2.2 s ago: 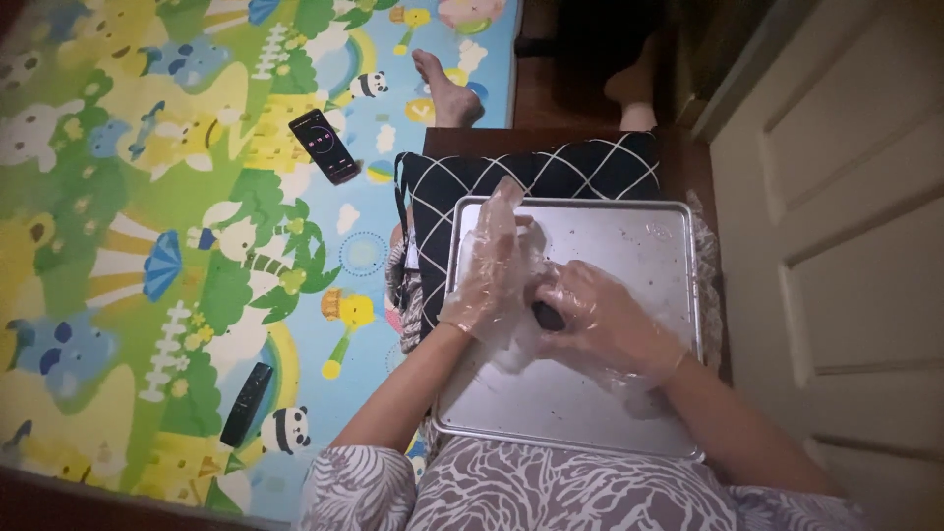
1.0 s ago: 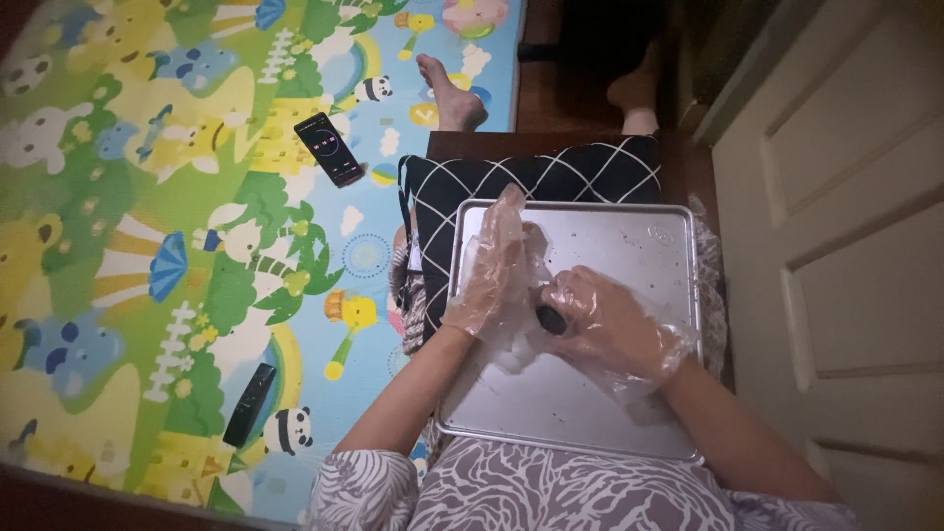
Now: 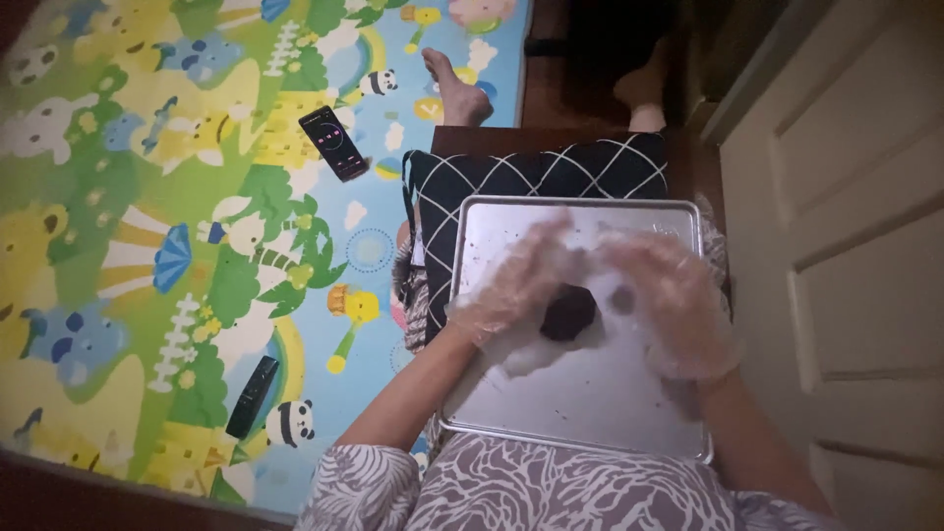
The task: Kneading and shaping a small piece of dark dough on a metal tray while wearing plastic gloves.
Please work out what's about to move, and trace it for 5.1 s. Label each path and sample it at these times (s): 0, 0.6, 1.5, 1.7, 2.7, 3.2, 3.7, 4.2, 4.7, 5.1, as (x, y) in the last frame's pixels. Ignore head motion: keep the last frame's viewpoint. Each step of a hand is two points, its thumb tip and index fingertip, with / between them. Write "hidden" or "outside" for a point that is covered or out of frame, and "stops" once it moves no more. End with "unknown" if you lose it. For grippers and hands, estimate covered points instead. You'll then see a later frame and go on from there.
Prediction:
dark dough ball: (568, 313) (586, 325) (551, 315) (562, 328) (584, 326) (570, 309) (554, 313) (573, 314) (546, 311) (551, 329)
left hand: (565, 282)/(573, 230) (596, 342)/(600, 332) (524, 260)/(530, 203) (510, 265)/(515, 206) (603, 348)/(596, 340) (578, 308)/(591, 293) (547, 277)/(557, 252) (526, 255)/(514, 219) (517, 255)/(519, 194) (529, 257)/(517, 208)
right hand: (609, 286)/(593, 257) (595, 269)/(588, 273) (538, 341)/(545, 312) (539, 350)/(546, 332) (606, 242)/(588, 240) (580, 251)/(568, 229) (540, 334)/(538, 311) (547, 336)/(537, 305) (542, 333)/(521, 276) (534, 364)/(534, 329)

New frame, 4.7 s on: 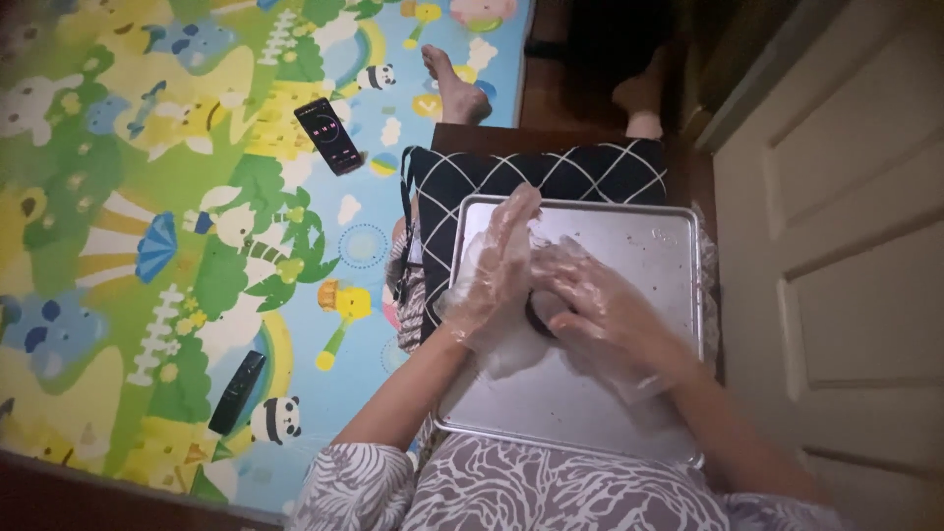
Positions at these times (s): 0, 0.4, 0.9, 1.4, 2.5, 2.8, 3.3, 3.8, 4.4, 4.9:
dark dough ball: (553, 313) (554, 331) (563, 301) (590, 320) (549, 300) (561, 315) (551, 314) (545, 322) (554, 317) (545, 319)
left hand: (526, 255)/(529, 192) (535, 257)/(527, 207) (576, 308)/(576, 283) (591, 330)/(595, 319) (525, 256)/(508, 203) (521, 248)/(521, 202) (505, 255)/(512, 185) (498, 268)/(502, 197) stops
right hand: (549, 334)/(527, 276) (536, 365)/(536, 330) (602, 329)/(592, 257) (639, 260)/(621, 246) (546, 312)/(536, 284) (562, 333)/(546, 301) (540, 358)/(510, 281) (528, 350)/(518, 309) (556, 364)/(519, 309) (540, 357)/(522, 310)

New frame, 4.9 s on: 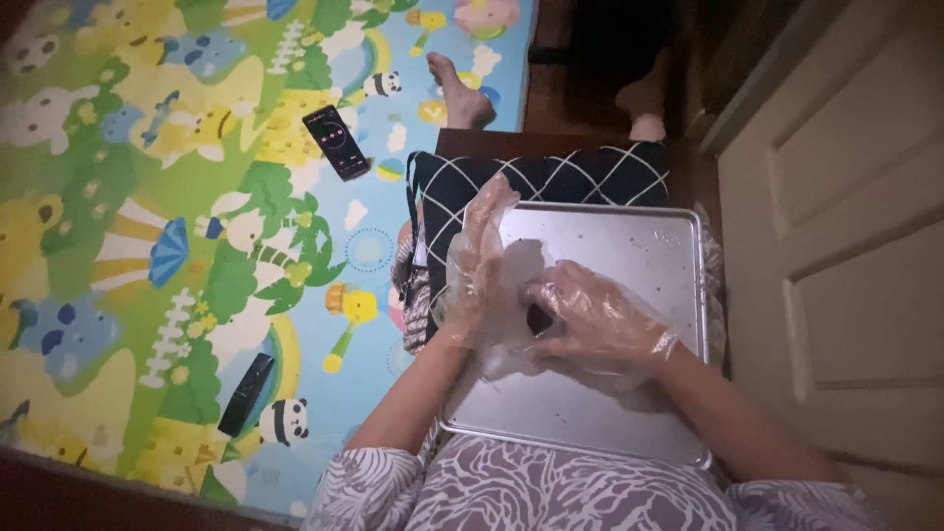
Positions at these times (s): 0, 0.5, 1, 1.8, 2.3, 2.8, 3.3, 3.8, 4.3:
dark dough ball: (547, 317) (563, 332) (559, 305) (551, 322) (561, 297) (543, 306) (555, 316) (551, 333) (550, 318)
left hand: (500, 267)/(496, 198) (504, 266)/(495, 198) (511, 260)/(500, 192) (509, 257)/(491, 192) (521, 259)/(493, 207) (516, 247)/(489, 188) stops
right hand: (542, 355)/(524, 309) (543, 366)/(529, 313) (553, 335)/(524, 259) (539, 357)/(534, 305) (546, 328)/(533, 261) (539, 326)/(519, 283) (524, 355)/(528, 305) (540, 359)/(540, 326) (545, 341)/(522, 290)

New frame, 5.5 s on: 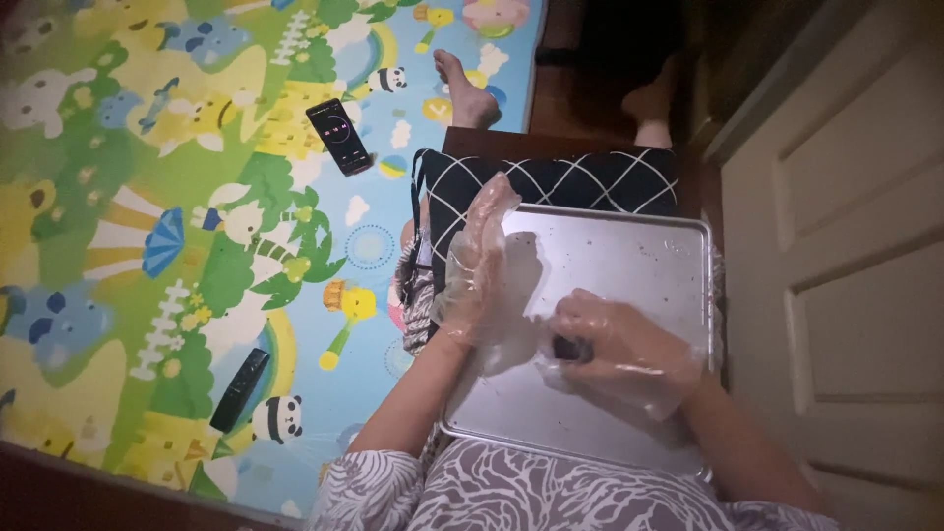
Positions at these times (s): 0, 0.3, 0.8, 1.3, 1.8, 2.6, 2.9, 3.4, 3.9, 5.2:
dark dough ball: (572, 345) (563, 312) (581, 312) (580, 316) (578, 301) (558, 332) (571, 303) (561, 301) (551, 316) (569, 315)
left hand: (533, 266)/(517, 204) (535, 270)/(529, 205) (595, 354)/(617, 305) (603, 328)/(601, 319) (542, 264)/(539, 213) (538, 243)/(528, 189) (544, 245)/(523, 191) (521, 206)/(532, 196) (513, 211)/(526, 195) (508, 207)/(522, 193)
right hand: (556, 376)/(552, 349) (558, 344)/(535, 286) (638, 223)/(641, 204) (672, 190)/(627, 217) (607, 324)/(615, 235) (536, 365)/(531, 330) (563, 328)/(542, 286) (548, 303)/(551, 261) (534, 340)/(527, 295) (557, 310)/(560, 304)

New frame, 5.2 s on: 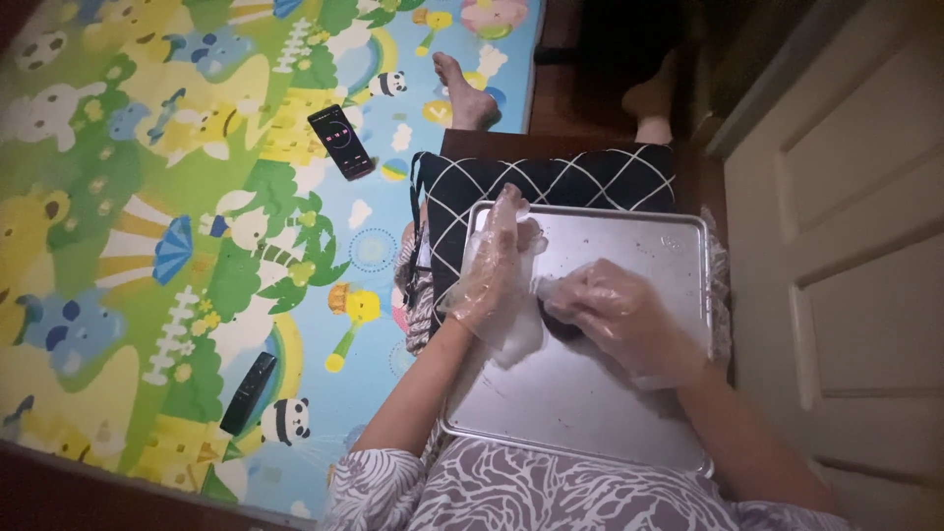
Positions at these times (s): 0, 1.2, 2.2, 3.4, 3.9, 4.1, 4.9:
metal baking tray: (583, 333) (583, 333) (583, 333) (583, 333) (578, 326) (577, 329) (590, 358)
black cushion with white grid pattern: (547, 251) (547, 251) (547, 251) (547, 251) (547, 251) (543, 255) (552, 304)
left hand: (504, 209)/(519, 195) (517, 220)/(525, 199) (663, 306)/(640, 220) (457, 322)/(456, 322) (434, 313)/(426, 292) (454, 334)/(434, 301) (441, 349)/(432, 326)
right hand: (553, 310)/(557, 304) (555, 350)/(556, 330) (598, 270)/(611, 195) (704, 318)/(704, 343) (700, 321)/(711, 291) (694, 326)/(687, 304) (756, 362)/(714, 345)

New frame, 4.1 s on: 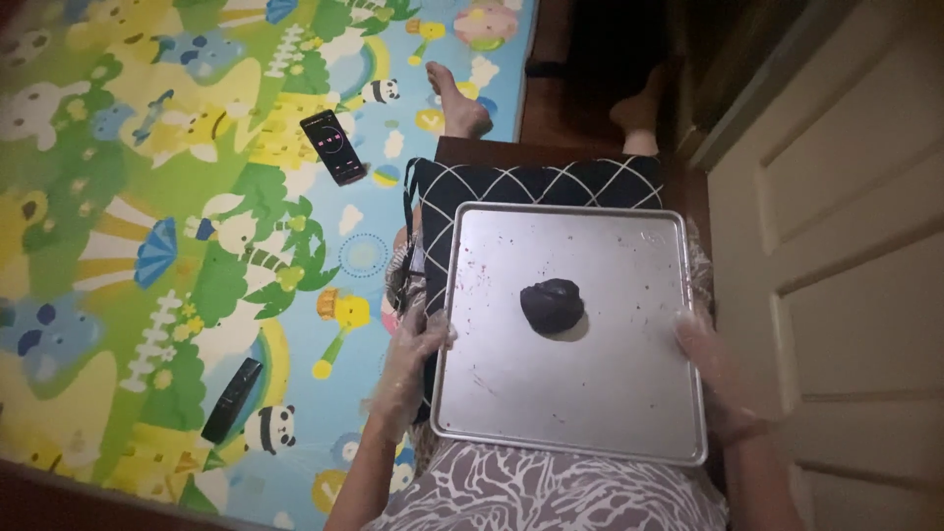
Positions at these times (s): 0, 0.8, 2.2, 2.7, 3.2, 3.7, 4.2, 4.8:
dark dough ball: (552, 305) (552, 305) (540, 308) (534, 311) (539, 303) (545, 324) (528, 317) (520, 313)
metal baking tray: (569, 329) (582, 358) (570, 346) stops
black cushion with white grid pattern: (537, 257) (545, 305) (545, 292) stops
left hand: (449, 334)/(428, 302) (435, 348)/(426, 327) (510, 344)/(496, 273) (504, 337)/(495, 276) (515, 347)/(512, 279) (505, 341)/(504, 283) (508, 334)/(499, 280) (493, 334)/(494, 272)
right hand: (682, 326)/(675, 306) (740, 363)/(700, 347) (541, 352)/(527, 298) (578, 318)/(553, 284) (523, 332)/(507, 311) (540, 354)/(535, 334) (539, 309)/(509, 308) (508, 359)/(508, 315)

